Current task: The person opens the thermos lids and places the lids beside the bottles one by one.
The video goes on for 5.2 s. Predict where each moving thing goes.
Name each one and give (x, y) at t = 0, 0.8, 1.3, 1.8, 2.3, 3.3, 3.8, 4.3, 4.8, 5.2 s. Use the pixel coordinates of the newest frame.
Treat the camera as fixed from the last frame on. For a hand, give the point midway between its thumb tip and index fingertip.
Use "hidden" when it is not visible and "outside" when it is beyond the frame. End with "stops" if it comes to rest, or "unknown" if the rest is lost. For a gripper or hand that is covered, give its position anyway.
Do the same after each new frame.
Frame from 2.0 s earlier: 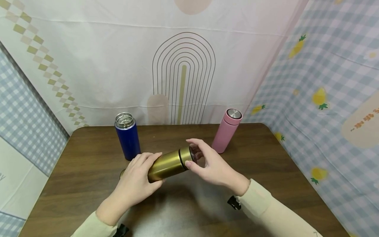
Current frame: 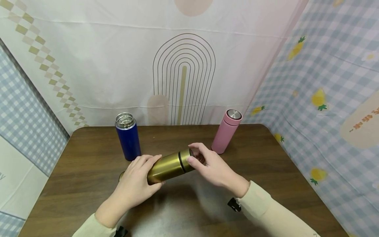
gold thermos bottle: (152, 172) (151, 172) (151, 172) (151, 172) (151, 173) (150, 168) (154, 165) (154, 159) (159, 149) (162, 147)
gold thermos lid: (187, 160) (187, 160) (187, 160) (187, 160) (187, 161) (189, 157) (194, 154) (203, 146) (199, 158) (189, 171)
left hand: (164, 169) (164, 170) (163, 169) (164, 170) (163, 170) (161, 166) (159, 164) (158, 159) (165, 148) (166, 146)
right hand: (189, 153) (189, 154) (188, 154) (189, 154) (187, 155) (189, 156) (193, 153) (203, 145) (197, 158) (188, 170)

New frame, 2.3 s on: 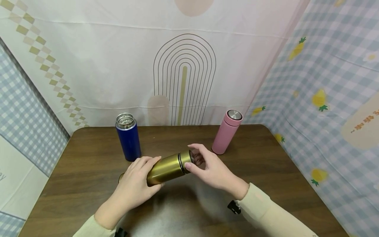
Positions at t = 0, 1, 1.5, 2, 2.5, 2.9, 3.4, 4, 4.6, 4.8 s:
gold thermos bottle: (151, 173) (150, 169) (154, 165) (154, 159) (160, 149) (162, 148) (163, 146) (164, 138) stops
gold thermos lid: (187, 161) (190, 158) (194, 154) (204, 146) (199, 158) (189, 172) (182, 178) stops
left hand: (163, 171) (162, 167) (159, 164) (159, 159) (166, 149) (166, 147) (166, 146) (167, 139) (161, 142) (162, 149)
right hand: (188, 156) (189, 156) (193, 154) (203, 145) (198, 158) (188, 171) (181, 176) (177, 180) (186, 172) (196, 166)

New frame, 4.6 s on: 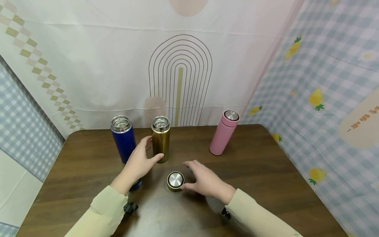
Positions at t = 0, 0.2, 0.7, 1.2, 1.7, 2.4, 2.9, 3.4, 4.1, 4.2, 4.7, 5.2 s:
pink thermos bottle: (221, 138) (221, 138) (221, 138) (221, 138) (225, 138) (216, 153) (200, 164) (181, 174) (155, 175) (156, 175) (162, 177) (161, 179)
pink thermos lid: (230, 118) (230, 118) (230, 118) (230, 118) (231, 118) (223, 133) (212, 140) (200, 147) (192, 166) stops
left hand: (158, 144) (158, 151) (178, 160) (210, 141) (225, 132) (215, 149) (201, 161) (191, 166) (170, 170) (171, 171) (172, 171) (172, 175)
right hand: (183, 174) (194, 168) (216, 157) (238, 125) (235, 122) (220, 134) (209, 142) (197, 149) (188, 164) stops

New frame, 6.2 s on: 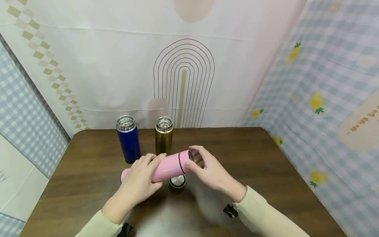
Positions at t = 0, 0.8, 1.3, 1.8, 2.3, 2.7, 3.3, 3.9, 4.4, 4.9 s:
right hand: (189, 156) (190, 164) (189, 164) (191, 162) (191, 163) (189, 165) (191, 160) (189, 162) stops

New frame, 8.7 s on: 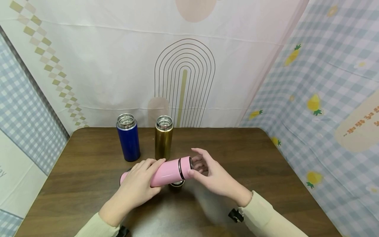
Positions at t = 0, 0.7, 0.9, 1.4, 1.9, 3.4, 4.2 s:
pink thermos bottle: (152, 175) (150, 172) (149, 172) (148, 168) (165, 153) (192, 142) (194, 139)
pink thermos lid: (187, 167) (187, 168) (189, 169) (199, 162) (208, 163) (202, 175) (200, 174)
left hand: (165, 172) (163, 170) (161, 169) (157, 165) (169, 153) (194, 141) (196, 139)
right hand: (191, 161) (186, 167) (188, 170) (199, 162) (207, 162) (201, 175) (200, 173)

